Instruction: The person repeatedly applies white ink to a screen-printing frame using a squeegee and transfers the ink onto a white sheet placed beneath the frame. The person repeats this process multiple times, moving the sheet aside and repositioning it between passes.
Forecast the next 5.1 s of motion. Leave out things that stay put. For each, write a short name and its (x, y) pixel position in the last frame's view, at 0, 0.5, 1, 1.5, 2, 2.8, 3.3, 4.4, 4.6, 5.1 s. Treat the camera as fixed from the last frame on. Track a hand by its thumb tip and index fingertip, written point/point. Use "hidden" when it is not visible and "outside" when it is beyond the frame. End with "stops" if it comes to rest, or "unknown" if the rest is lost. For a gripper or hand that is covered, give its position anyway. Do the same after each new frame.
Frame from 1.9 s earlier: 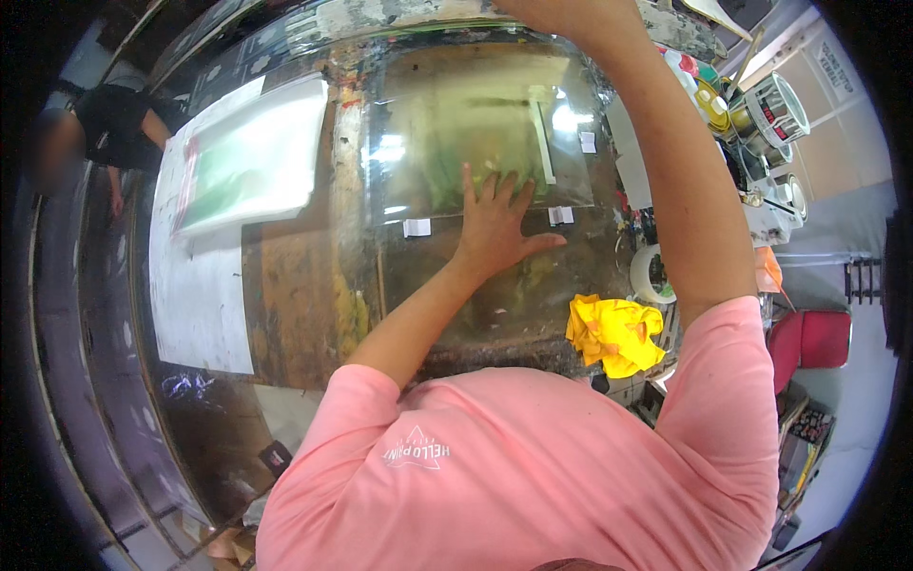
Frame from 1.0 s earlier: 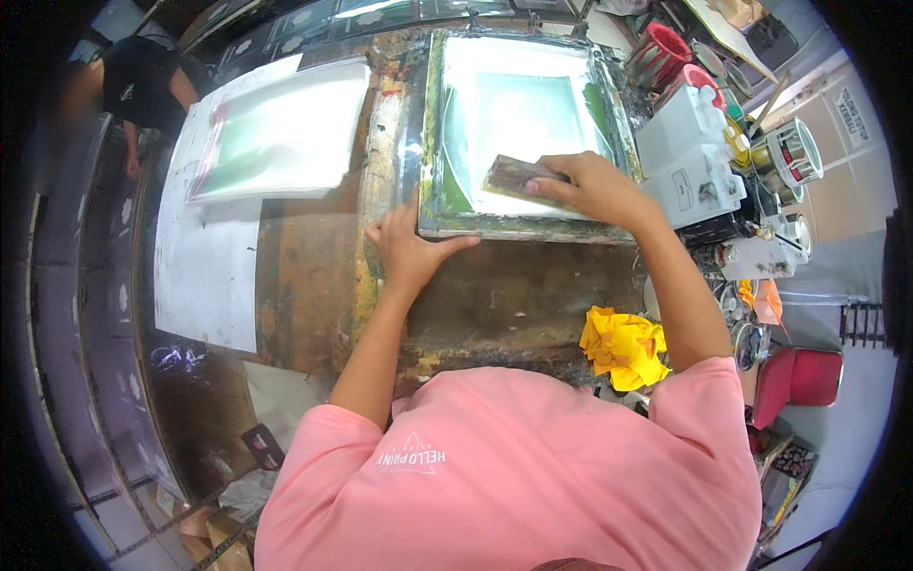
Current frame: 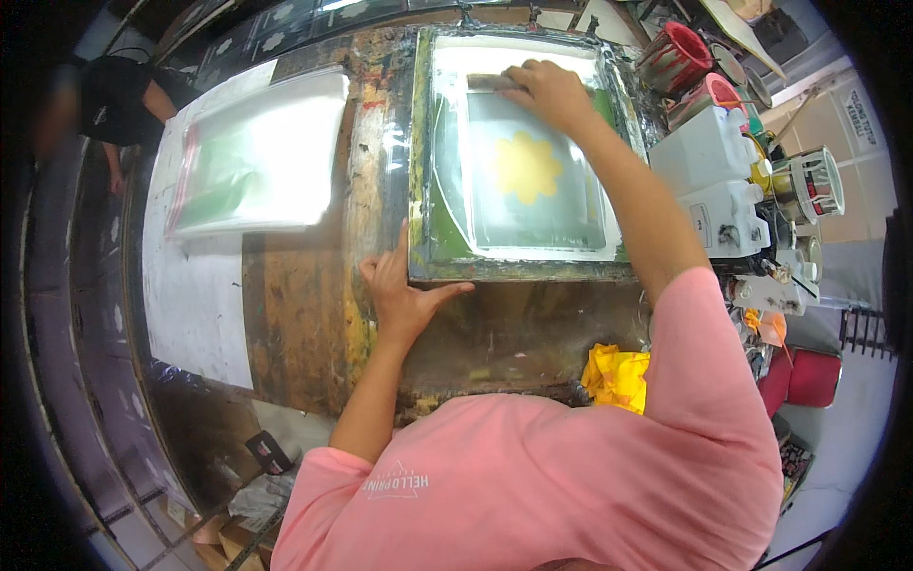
screen-printing frame: (525, 154) (538, 163) (569, 62) (563, 29) (524, 17) (522, 9) (515, 25) (539, 55) stops
wooden squeegee: (508, 84) (531, 237) (540, 175) (550, 82) outside outside hidden hidden hidden hidden
clear plastic bag: (506, 171) (506, 171) (506, 171) (513, 154) (262, 151) (123, 208) (123, 208) hidden hidden hidden
clear plastic bag: hidden hidden hidden hidden hidden (248, 168) (467, 163) (506, 174) (514, 176) (513, 178)
left hand: (471, 290)/(405, 222) (468, 267)/(399, 213) (465, 254)/(398, 201) (423, 161)/(393, 131) (193, 222)/(172, 213) (284, 161)/(289, 155) (568, 281)/(540, 198) unknown
right hand: (501, 92)/(510, 76) (525, 248)/(544, 219) outside/(609, 13) outside outside outside outside outside stops

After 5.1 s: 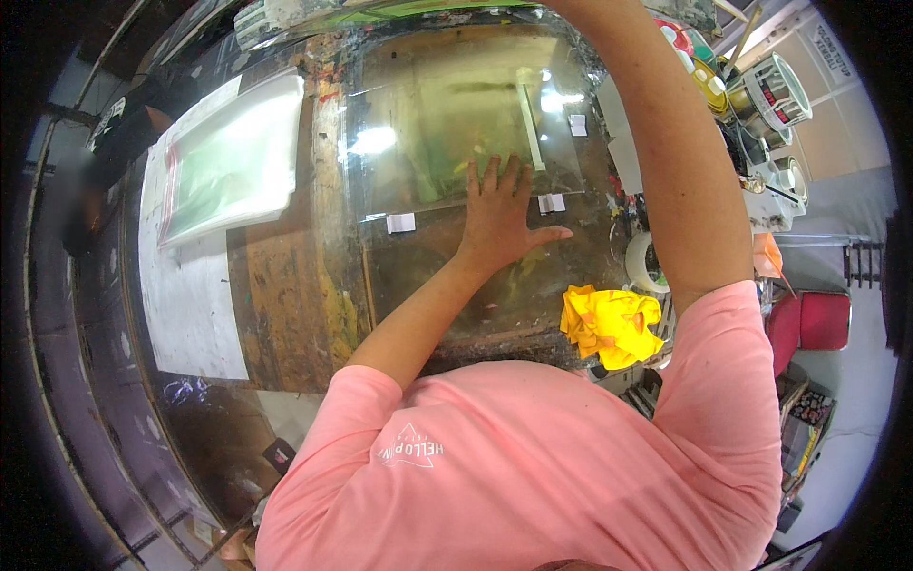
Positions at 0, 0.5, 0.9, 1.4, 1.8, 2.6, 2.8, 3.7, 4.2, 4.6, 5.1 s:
screen-printing frame: (428, 11) (426, 14) (411, 18) (471, 116) (474, 119) (472, 111) (473, 99) outside outside outside outside
wooden squeegee: hidden hidden hidden (477, 204) (467, 81) (484, 187) (480, 134) outside outside outside hidden
clear plastic bag: (464, 140) (464, 141) (461, 144) hidden hidden hidden hidden (423, 100) (213, 191) (111, 210) (111, 210)
clear plastic bag: hidden hidden hidden hidden hidden hidden hidden hidden hidden (231, 162) (268, 159)
left hand: (566, 237)/(524, 166) (565, 237)/(529, 169) (479, 158)/(429, 123) (434, 244)/(376, 198) (437, 255)/(374, 199) (430, 233)/(368, 189) (406, 186)/(344, 156) (354, 135)/(325, 108) (177, 231)/(148, 226) (276, 184)/(259, 169) (356, 161)/(353, 153)
right hand: outside outside outside (480, 220)/(486, 197) (450, 101)/(462, 84) (476, 193)/(497, 173) (470, 144)/(495, 119) outside outside outside outside

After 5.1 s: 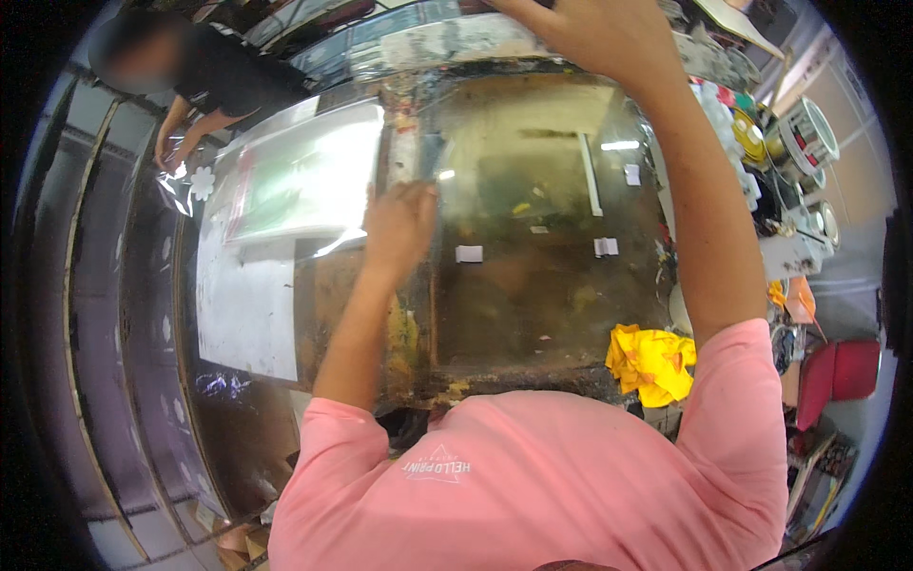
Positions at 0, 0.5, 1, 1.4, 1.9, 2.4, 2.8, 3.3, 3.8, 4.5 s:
screen-printing frame: (514, 43) (515, 54) (504, 60) (502, 58) (507, 56) (539, 112) (540, 164) (538, 162) (537, 159) (523, 81)
wooden squeegee: hidden hidden hidden hidden hidden (535, 74) (544, 243) (518, 98) (543, 174) (526, 35)
clear plastic bag: (349, 178) (526, 184) stops
left hand: (432, 192)/(428, 185) (598, 270)/(569, 202) (606, 279)/(579, 206) (552, 201)/(503, 150) (604, 289)/(584, 227) (479, 174)/(438, 143) (493, 275)/(447, 237) (498, 282)/(442, 225) (500, 277)/(439, 222) (495, 231)/(430, 189)
right hand: outside/(552, 4) outside outside/(554, 1) outside outside (506, 77)/(544, 52) (538, 258)/(548, 236) (512, 104)/(524, 95) (533, 190)/(545, 171) (518, 40)/(554, 26)

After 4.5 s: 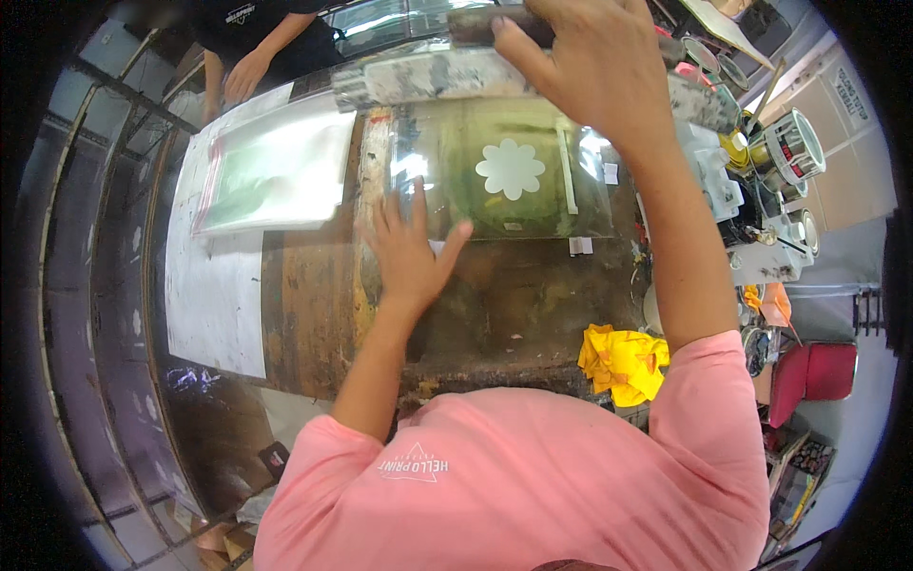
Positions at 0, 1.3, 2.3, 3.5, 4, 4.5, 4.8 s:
screen-printing frame: (506, 74) (481, 30) (487, 21) (489, 43) (512, 149) (515, 158) (516, 159)
wooden squeegee: (514, 26) outside outside hidden (525, 175) (519, 174) (500, 81)
clear plastic bag: (502, 171) (279, 166) (183, 111) hidden hidden hidden hidden
clear plastic bag: hidden hidden (304, 162) (503, 177) hidden hidden hidden
left hand: (467, 227)/(402, 182) (245, 200)/(212, 197) (404, 177)/(393, 176) (578, 272)/(555, 204) (458, 232)/(412, 186) (465, 281)/(416, 224) (467, 279)/(411, 217)
right hand: (505, 31)/(544, 19) outside outside outside (516, 187)/(528, 148) (505, 189)/(516, 172) (492, 91)/(508, 83)

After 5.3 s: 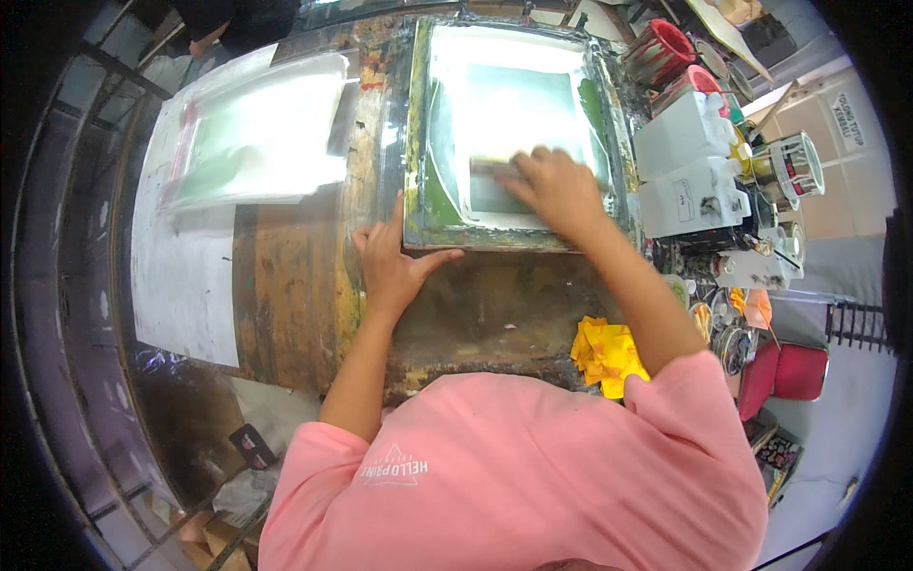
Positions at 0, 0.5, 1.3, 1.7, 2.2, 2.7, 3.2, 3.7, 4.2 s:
screen-printing frame: (516, 140) (538, 104) (552, 9) outside outside (520, 16) (532, 8) (537, 27) (535, 36)
wooden squeegee: (519, 168) (563, 82) hidden hidden outside outside outside hidden hidden
clear plastic bag: hidden (521, 190) (515, 133) (276, 123) (249, 110) (249, 110) (249, 110) hidden hidden
clear plastic bag: hidden hidden hidden hidden (255, 152) (254, 135) (287, 122) (480, 137) (506, 162)
left hand: (456, 260)/(403, 195) (449, 169)/(360, 113) (410, 124)/(379, 88) (214, 162)/(192, 142) (334, 178)/(323, 160) (285, 132)/(290, 147) (399, 151)/(396, 140) (551, 254)/(526, 177) (579, 280)/(554, 206)
right hand: (504, 180)/(523, 162) (536, 84)/(569, 69) outside outside outside outside outside outside outside

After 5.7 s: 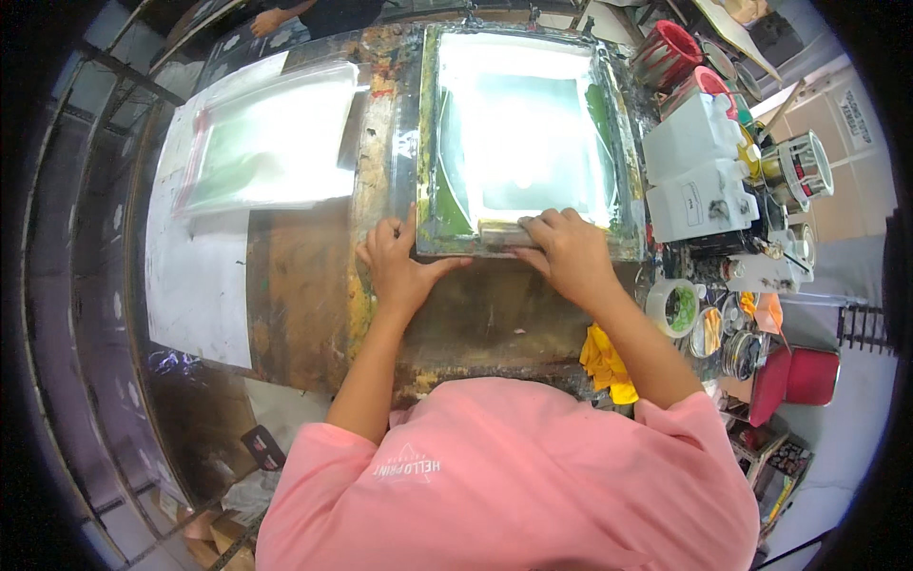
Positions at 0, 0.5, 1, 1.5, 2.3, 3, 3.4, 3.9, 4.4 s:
screen-printing frame: (525, 143) (525, 139) (527, 137) (527, 141) (522, 136) (558, 98) (558, 8) (555, 12) outside
wooden squeegee: (524, 231) (512, 65) (528, 178) (526, 227) (521, 92) (573, 63) (571, 19) outside outside
clear plastic bag: hidden hidden hidden hidden hidden (530, 174) (517, 153) (480, 113) (271, 130)
left hand: (462, 264)/(415, 210) (466, 262)/(414, 197) (464, 255)/(412, 196) (465, 257)/(414, 199) (463, 259)/(411, 199) (450, 160)/(366, 111) (423, 204)/(406, 191) (333, 117)/(333, 112) (196, 170)/(181, 176)
right hand: (519, 252)/(527, 224) (505, 73)/(519, 65) (515, 194)/(533, 178) (519, 239)/(531, 220) (507, 107)/(521, 95) (548, 65)/(578, 51) outside outside outside

